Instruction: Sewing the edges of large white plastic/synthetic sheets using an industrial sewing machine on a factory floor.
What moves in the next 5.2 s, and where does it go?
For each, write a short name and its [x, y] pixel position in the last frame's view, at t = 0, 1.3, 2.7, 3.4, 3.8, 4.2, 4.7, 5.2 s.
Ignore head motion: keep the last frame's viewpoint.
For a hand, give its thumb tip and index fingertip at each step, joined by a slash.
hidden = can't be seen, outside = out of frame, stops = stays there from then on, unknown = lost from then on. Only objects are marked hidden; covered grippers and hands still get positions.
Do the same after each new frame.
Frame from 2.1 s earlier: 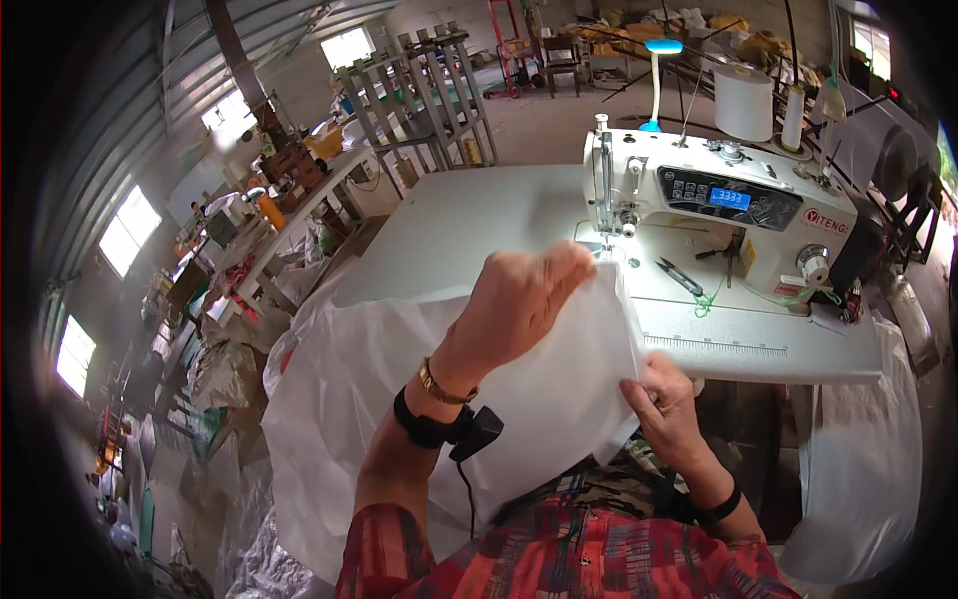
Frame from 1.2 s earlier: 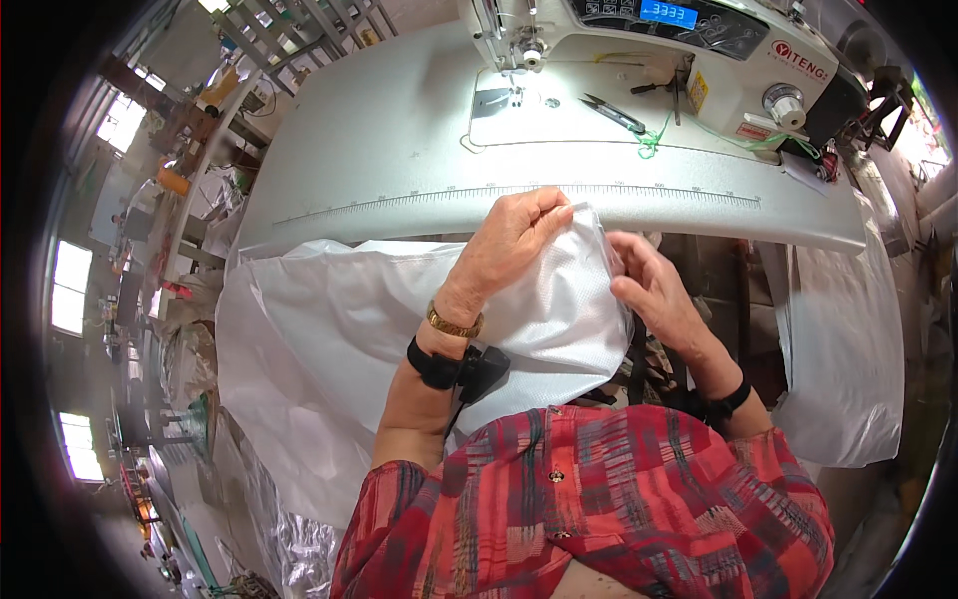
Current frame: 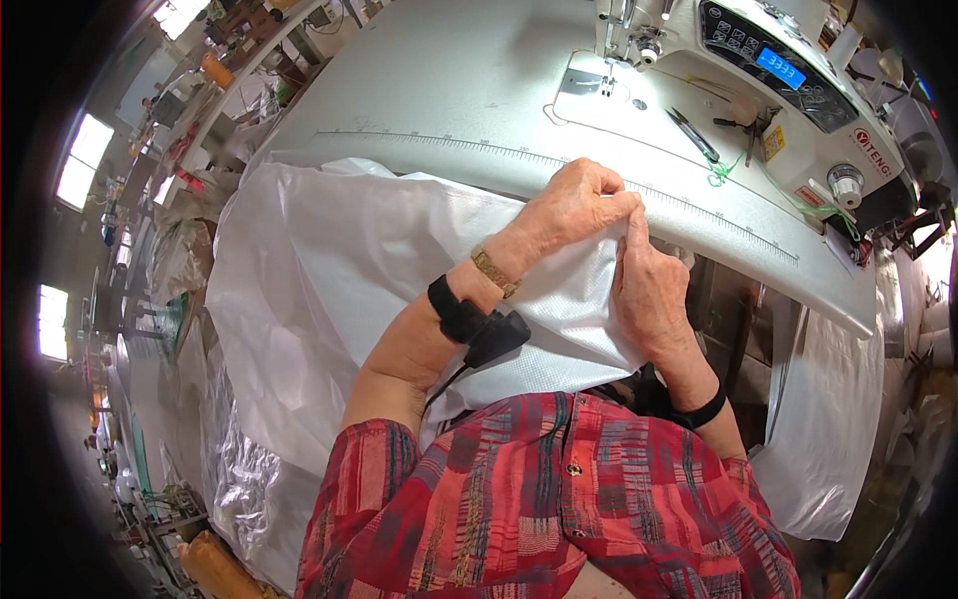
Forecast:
large white woven plastic sheet with clear liner: [367, 285] [367, 222] [391, 201] [432, 161] [428, 146] [423, 150] [411, 159] [412, 167]
left hand: [637, 195]/[608, 215] [626, 93]/[610, 102] [595, 144]/[599, 112] [592, 127]/[598, 116] [590, 117]/[592, 110] [592, 113]/[592, 109] [591, 104]/[596, 98] [591, 105]/[595, 100]
right hand: [623, 245]/[641, 199] [628, 137]/[636, 107] [611, 122]/[612, 117] [602, 121]/[601, 116] [604, 121]/[601, 116] [615, 123]/[607, 117] [613, 109]/[611, 104] [626, 74]/[619, 78]

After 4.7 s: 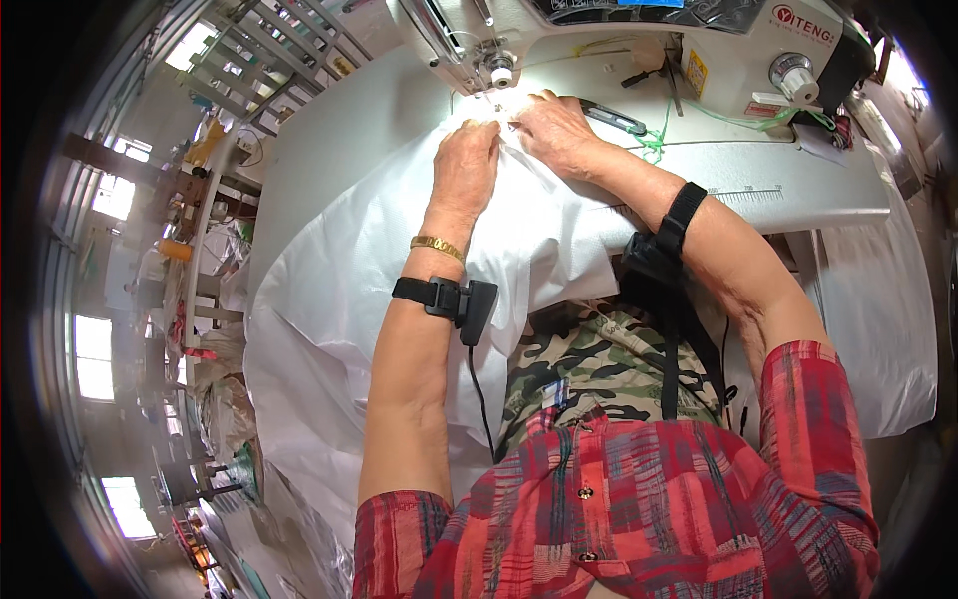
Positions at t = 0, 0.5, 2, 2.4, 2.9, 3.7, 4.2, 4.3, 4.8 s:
large white woven plastic sheet with clear liner: [359, 285] [363, 293] [376, 342] [399, 340] [389, 354] [396, 387] [403, 371] [402, 378] [387, 367]
left hand: [492, 139]/[494, 129] [492, 139]/[493, 132] [500, 227]/[476, 186] [478, 428]/[448, 418] [369, 542]/[335, 547] [324, 545]/[295, 538] [407, 469]/[398, 448] [455, 463]/[447, 444] [344, 404]/[357, 400]
right hand: [516, 129]/[514, 124] [506, 89]/[506, 93] [537, 118]/[529, 108] [556, 325]/[549, 315] [469, 381]/[459, 375] [453, 427]/[463, 444] [470, 490]/[468, 475] [476, 507]/[456, 485] [488, 273]/[484, 255]

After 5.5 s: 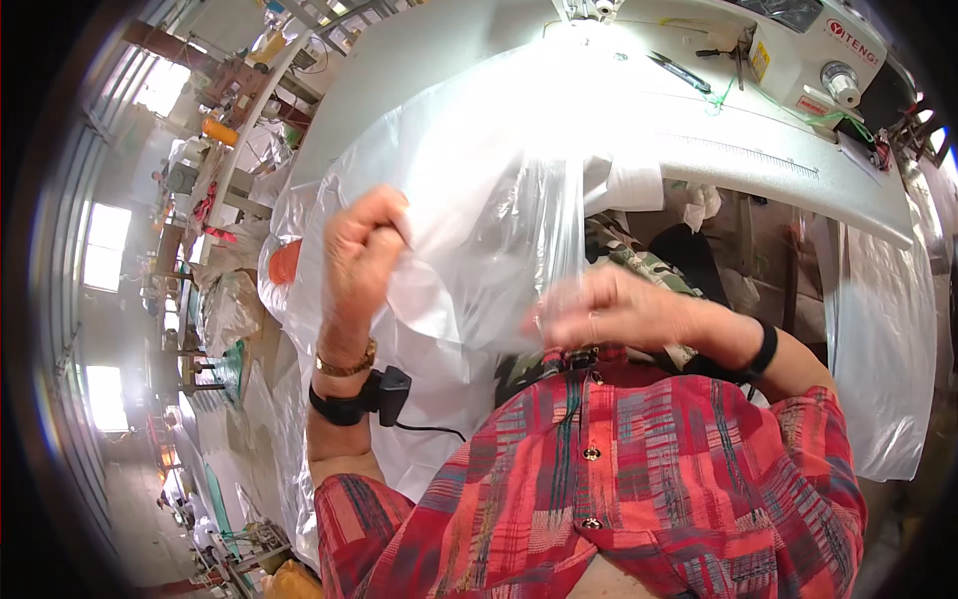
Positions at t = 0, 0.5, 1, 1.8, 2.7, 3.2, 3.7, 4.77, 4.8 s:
large white woven plastic sheet with clear liner: [434, 217] [438, 253] [450, 245] [426, 258] [438, 244] [447, 215] [435, 246] [458, 214] [455, 203]
left hand: [393, 231]/[403, 240] [535, 302]/[530, 301] [530, 298]/[536, 298] [529, 295]/[526, 313] [493, 282]/[495, 299] [434, 218]/[445, 221] [557, 300]/[561, 297] [449, 254]/[450, 258] [445, 240]/[445, 239]
right hand: [557, 328]/[542, 327] [569, 363]/[576, 354] [530, 384]/[538, 375] [542, 418]/[536, 396] [657, 210]/[663, 193] [619, 264]/[621, 279] [579, 316]/[586, 309] [525, 272]/[535, 255] [495, 275]/[498, 260]

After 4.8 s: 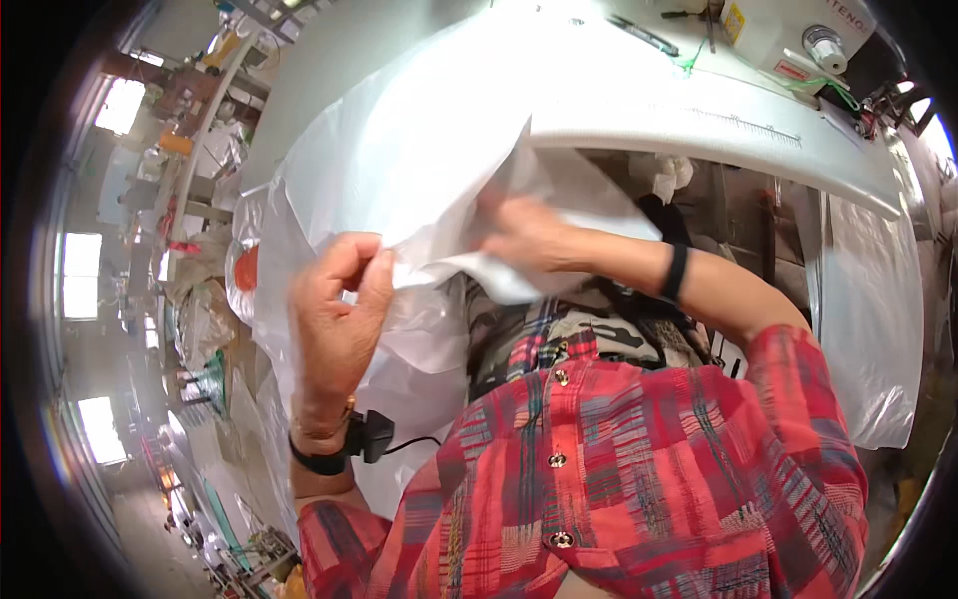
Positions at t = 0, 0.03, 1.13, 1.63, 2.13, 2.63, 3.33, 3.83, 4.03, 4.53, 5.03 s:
large white woven plastic sheet with clear liner: [412, 202] [406, 191] [367, 261] [363, 270] [363, 281] [367, 281] [369, 279] [365, 286] [363, 281] [364, 276] [372, 266]
left hand: [398, 255]/[399, 258] [390, 241]/[390, 240] [490, 291]/[498, 276] [504, 284]/[483, 248] [495, 271]/[478, 255] [511, 292]/[509, 282] [500, 285]/[502, 289] [488, 285]/[486, 252] [501, 270]/[493, 249] [474, 281]/[471, 250] [489, 261]/[497, 246]
right hand: [491, 256]/[502, 236] [458, 263]/[462, 245] [509, 189]/[506, 180] [514, 236]/[506, 218] [542, 219]/[556, 206] [529, 303]/[531, 296] [530, 262]/[514, 255] [511, 248]/[494, 232] [510, 246]/[498, 233] [512, 195]/[513, 177] [531, 145]/[540, 119]

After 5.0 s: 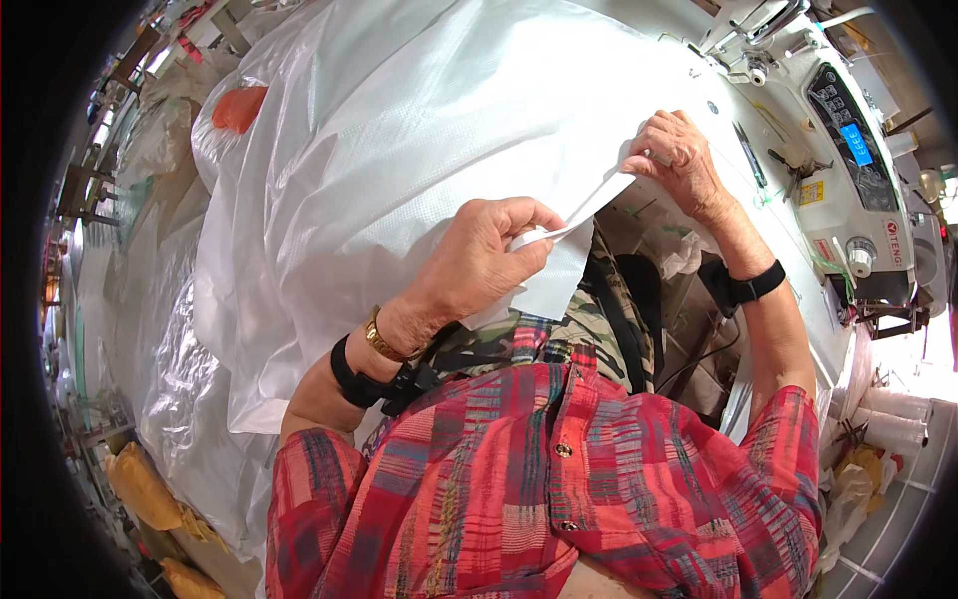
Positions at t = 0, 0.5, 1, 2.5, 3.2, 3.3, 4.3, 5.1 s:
large white woven plastic sheet with clear liner: [407, 180] [449, 146] [503, 105] [537, 38] [541, 39] [540, 36] [531, 36] [484, 91]
left hand: [544, 247]/[554, 238] [531, 278]/[551, 260] [567, 282]/[561, 282] [662, 110]/[651, 105] [657, 110]/[649, 108] [658, 109]/[650, 107] [658, 103]/[648, 100] [671, 156]/[686, 121]
right hand: [620, 171]/[640, 157] [644, 130]/[659, 111] [653, 116]/[673, 115] [667, 110]/[663, 106] [665, 110]/[660, 107] [665, 110]/[660, 106] [667, 106]/[668, 104] [691, 114]/[691, 112]

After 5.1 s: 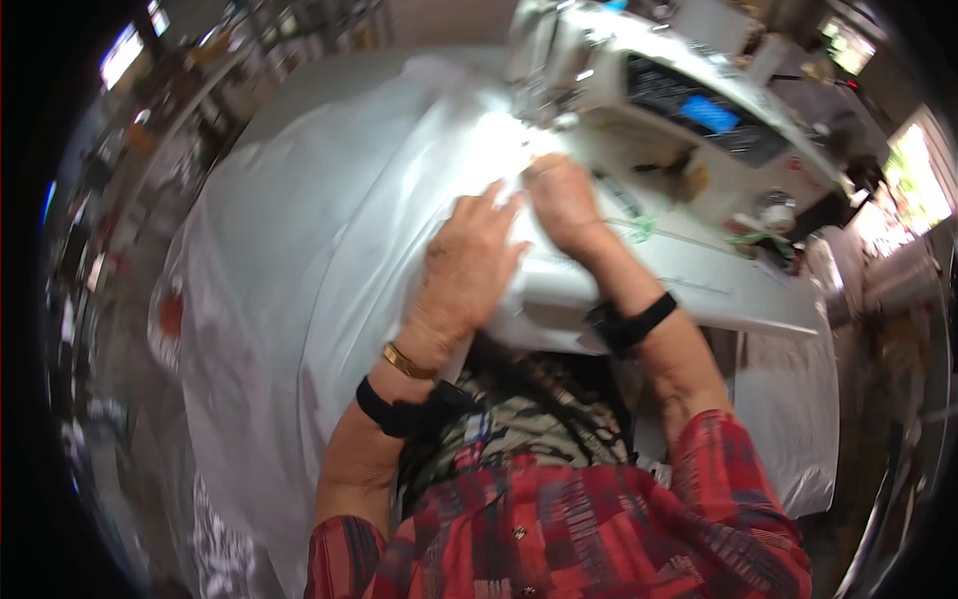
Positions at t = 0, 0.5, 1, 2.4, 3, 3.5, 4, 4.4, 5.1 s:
large white woven plastic sheet with clear liner: [337, 277] [356, 289] [325, 291] [310, 323] [325, 316] [321, 313] [322, 326] [330, 355] [326, 367]
left hand: [516, 249]/[515, 206] [420, 472]/[416, 446] [224, 417]/[210, 382] [355, 383]/[353, 373] [396, 385]/[373, 369] [346, 393]/[340, 386] [272, 289]/[278, 297] [406, 414]/[397, 420] [375, 437]/[377, 425]
right hand: [531, 181]/[531, 178] [539, 190]/[542, 169] [541, 192]/[547, 164] [524, 355]/[524, 327] [376, 407]/[375, 397] [464, 315]/[481, 283] [476, 270]/[471, 281] [460, 486]/[463, 478] [461, 473]/[477, 461]

